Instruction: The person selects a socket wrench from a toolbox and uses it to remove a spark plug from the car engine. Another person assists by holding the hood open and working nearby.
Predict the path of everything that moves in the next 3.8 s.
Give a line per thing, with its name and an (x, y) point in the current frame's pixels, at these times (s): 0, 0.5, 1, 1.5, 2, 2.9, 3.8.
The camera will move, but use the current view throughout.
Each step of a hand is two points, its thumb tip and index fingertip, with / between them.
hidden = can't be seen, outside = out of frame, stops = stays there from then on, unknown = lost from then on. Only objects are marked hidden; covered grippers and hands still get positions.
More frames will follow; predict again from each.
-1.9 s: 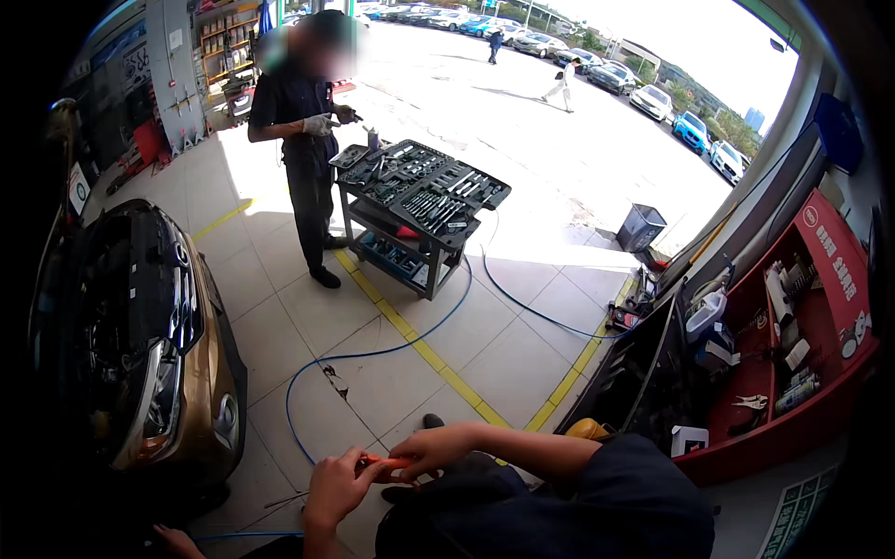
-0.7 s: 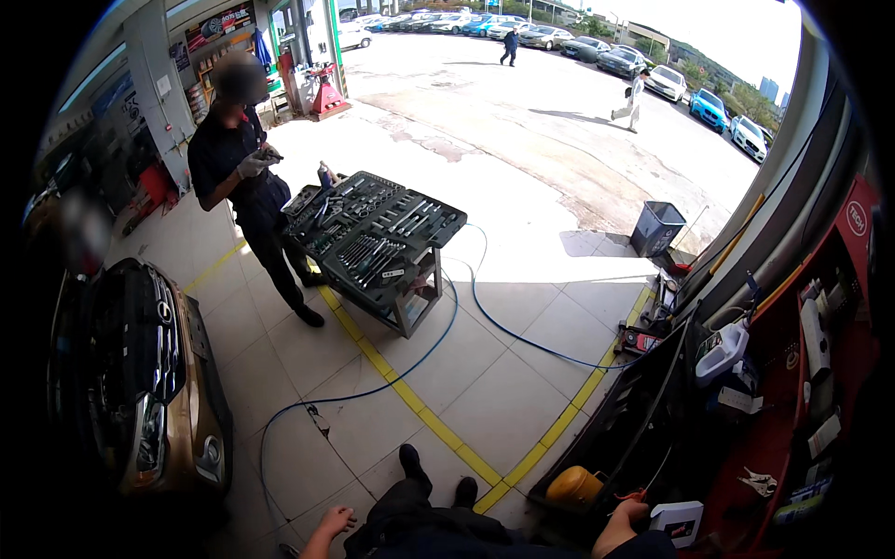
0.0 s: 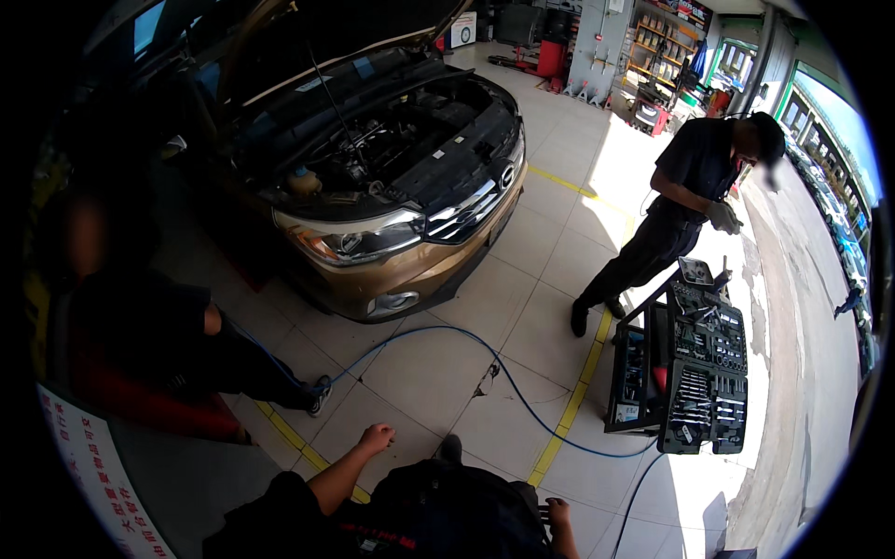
left hand: (392, 432)/(392, 434) (378, 456)/(380, 460) (374, 284)/(374, 286) (346, 225)/(336, 219) (342, 231)/(332, 227) (358, 244)/(349, 242) (672, 314)/(676, 314)
right hand: (548, 502)/(544, 502) (551, 428)/(548, 430) (512, 298)/(511, 303) (428, 188)/(431, 175) (424, 191)/(427, 178) (540, 459)/(533, 464) (697, 319)/(697, 329)

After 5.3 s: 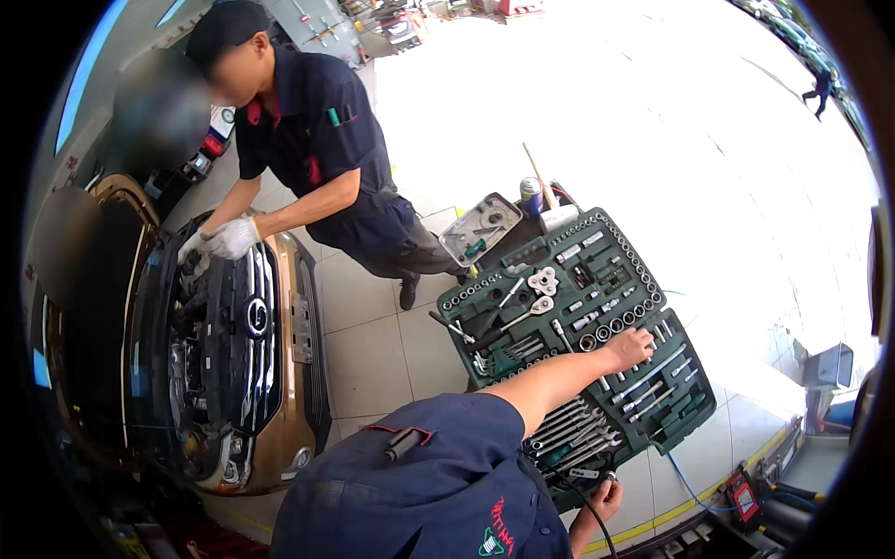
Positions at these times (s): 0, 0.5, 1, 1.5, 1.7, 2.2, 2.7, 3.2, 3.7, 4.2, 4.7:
black-handled socket driver: (499, 327) (499, 327) (499, 327) (499, 327) (499, 327) (495, 319) (495, 317) (497, 372) (486, 379) (481, 329) (446, 311)
medium ratchet wrench: (600, 506) (626, 474) (619, 466) (598, 412) (588, 401) (581, 403) (579, 396) (559, 420) stops
slim chrome deep socket: (516, 286) (516, 286) (516, 286) (516, 286) (516, 286) (524, 291) (522, 294) (536, 376) (631, 470) (616, 448) (573, 347)
left hand: (639, 356)/(645, 345) (641, 367)/(654, 348) (625, 385)/(641, 363) (495, 370)/(505, 351) (478, 361)/(489, 349) (477, 346)/(477, 327) (484, 333)/(481, 329) (479, 375)/(472, 376) (464, 370)/(454, 375) (461, 326)/(450, 338) (432, 314)/(425, 331)
right hand: (600, 473)/(596, 479) (617, 457)/(612, 465) (601, 452)/(599, 460) (583, 405)/(589, 402) (574, 401)/(584, 392) (568, 400)/(580, 398) (566, 381)/(579, 378) (558, 368)/(548, 393) (635, 455)/(620, 461) (634, 453)/(629, 442) (584, 346)/(571, 338)

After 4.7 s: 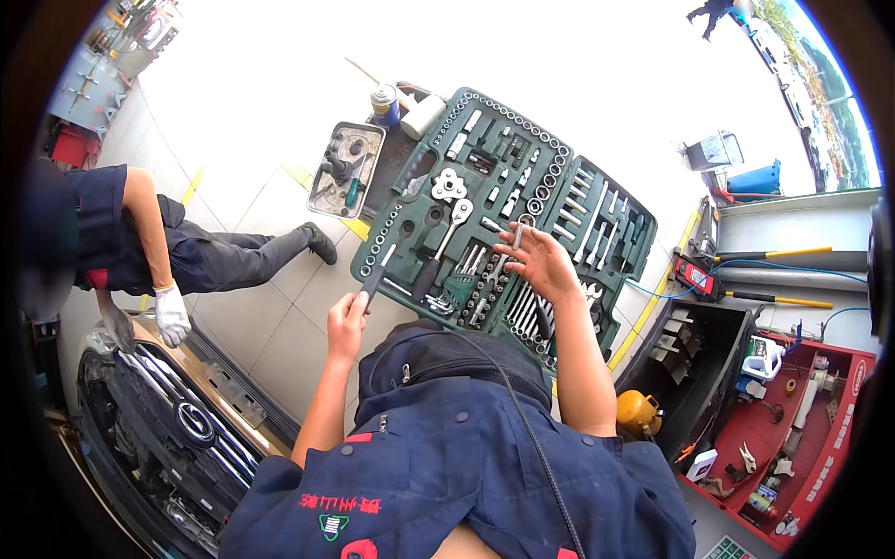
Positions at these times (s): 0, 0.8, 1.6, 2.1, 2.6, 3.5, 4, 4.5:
black-handled socket driver: (373, 279) (373, 265) (364, 270) (363, 297) (374, 292) (372, 311) (392, 312) (417, 284)
slim chrome deep socket: (517, 236) (524, 238) (579, 184) (585, 164) (581, 167) (585, 173) (582, 174) hidden
left hand: (360, 293)/(364, 314) (365, 273)/(369, 293) (350, 285)/(355, 306) (352, 311)/(358, 330) (361, 308)/(368, 327) (360, 328)/(363, 347) (381, 330)/(383, 348) (401, 303)/(424, 314)
right hand: (533, 230)/(511, 228) (529, 237)/(518, 230) (581, 187)/(578, 188) (582, 169)/(590, 168) (582, 168)/(585, 164) (584, 176)/(588, 174) (579, 173)/(586, 175) (494, 257)/(491, 234)

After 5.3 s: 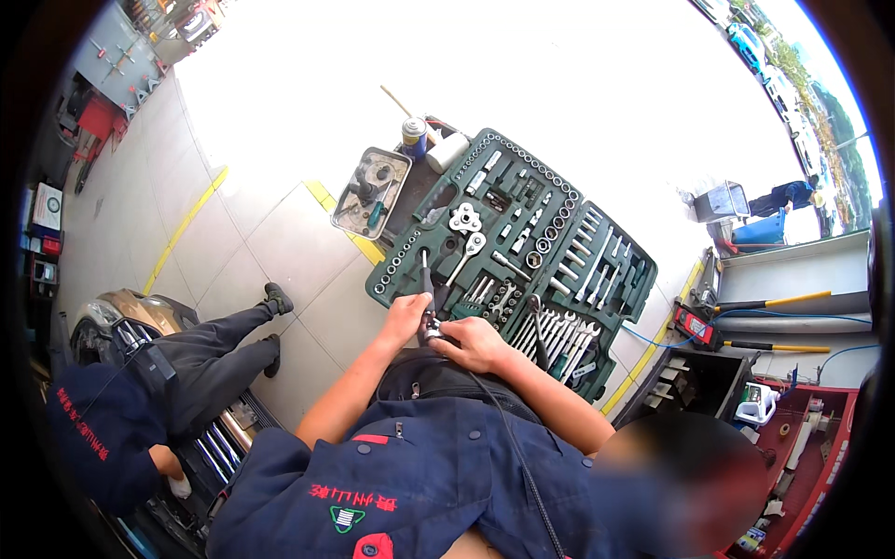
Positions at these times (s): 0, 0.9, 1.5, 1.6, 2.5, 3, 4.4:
black-handled socket driver: (427, 286) (398, 285) (482, 206) (494, 196) (502, 205) stops
small ratchet wrench: (431, 333) (415, 268) stops
medium ratchet wrench: (538, 330) (538, 330) (538, 308) (543, 322) (541, 334) (531, 327) hidden
left hand: (422, 291)/(429, 312) (393, 303)/(399, 313) (479, 231)/(463, 233) (488, 211)/(471, 212) (493, 222)/(477, 222) (387, 302)/(386, 309) (353, 464)/(360, 465)
right hand: (436, 341)/(450, 341) (399, 284)/(391, 301) (504, 317)/(498, 319) (535, 340)/(527, 341) (552, 383)/(549, 383) (526, 334)/(520, 333) (487, 267)/(484, 274)

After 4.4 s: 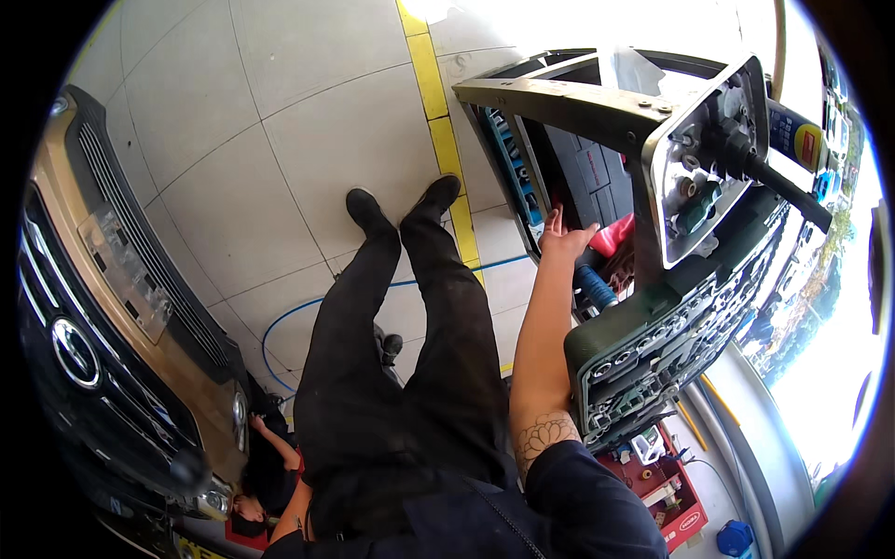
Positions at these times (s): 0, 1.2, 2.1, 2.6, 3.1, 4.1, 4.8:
medium ratchet wrench: hidden hidden hidden hidden hidden (642, 391) (642, 322)
black plastic tool case: (587, 175) (399, 303) (555, 465) (608, 318) (600, 331) (603, 415) (578, 362)
left hand: (314, 413)/(321, 410) (265, 88)/(269, 98) (689, 405)/(652, 395) (711, 262)/(687, 237) (691, 264)/(671, 226) (639, 470)/(692, 412) (704, 511)/(832, 392)
right hand: (597, 227)/(577, 219) (489, 316)/(505, 312) (509, 513)/(522, 483) (612, 386)/(595, 363) (657, 381)/(643, 366) (619, 391)/(610, 386) (592, 326)/(582, 329)

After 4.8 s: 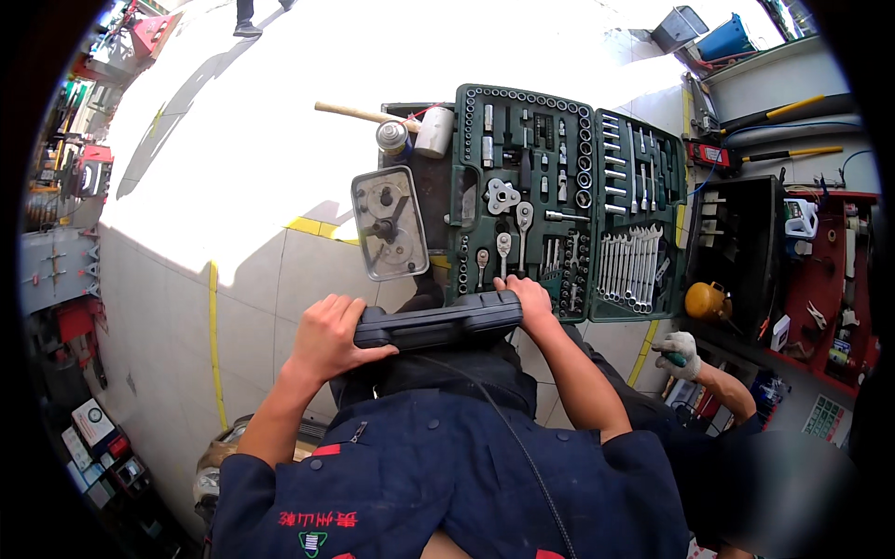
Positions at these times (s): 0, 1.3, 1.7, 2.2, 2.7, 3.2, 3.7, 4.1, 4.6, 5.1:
black plastic tool case: (438, 324) (364, 318) (384, 313) (490, 306) (470, 335) (536, 277) (533, 261) stops
left hand: (390, 347)/(357, 311) (322, 343)/(292, 315) (338, 331)/(310, 296) (437, 316)/(406, 278) (429, 357)/(389, 329) (501, 267)/(471, 242) (504, 213)/(481, 219) (506, 216)/(484, 218) (499, 219)/(486, 219) (496, 206)/(483, 212)
right hand: (497, 284)/(511, 284) (423, 245)/(427, 234) (437, 295)/(443, 270) (519, 233)/(528, 243) (492, 242)/(496, 238) (569, 242)/(579, 228) (561, 213)/(569, 208) (557, 213)/(564, 211) (556, 218)/(555, 216) (559, 208)/(563, 207)

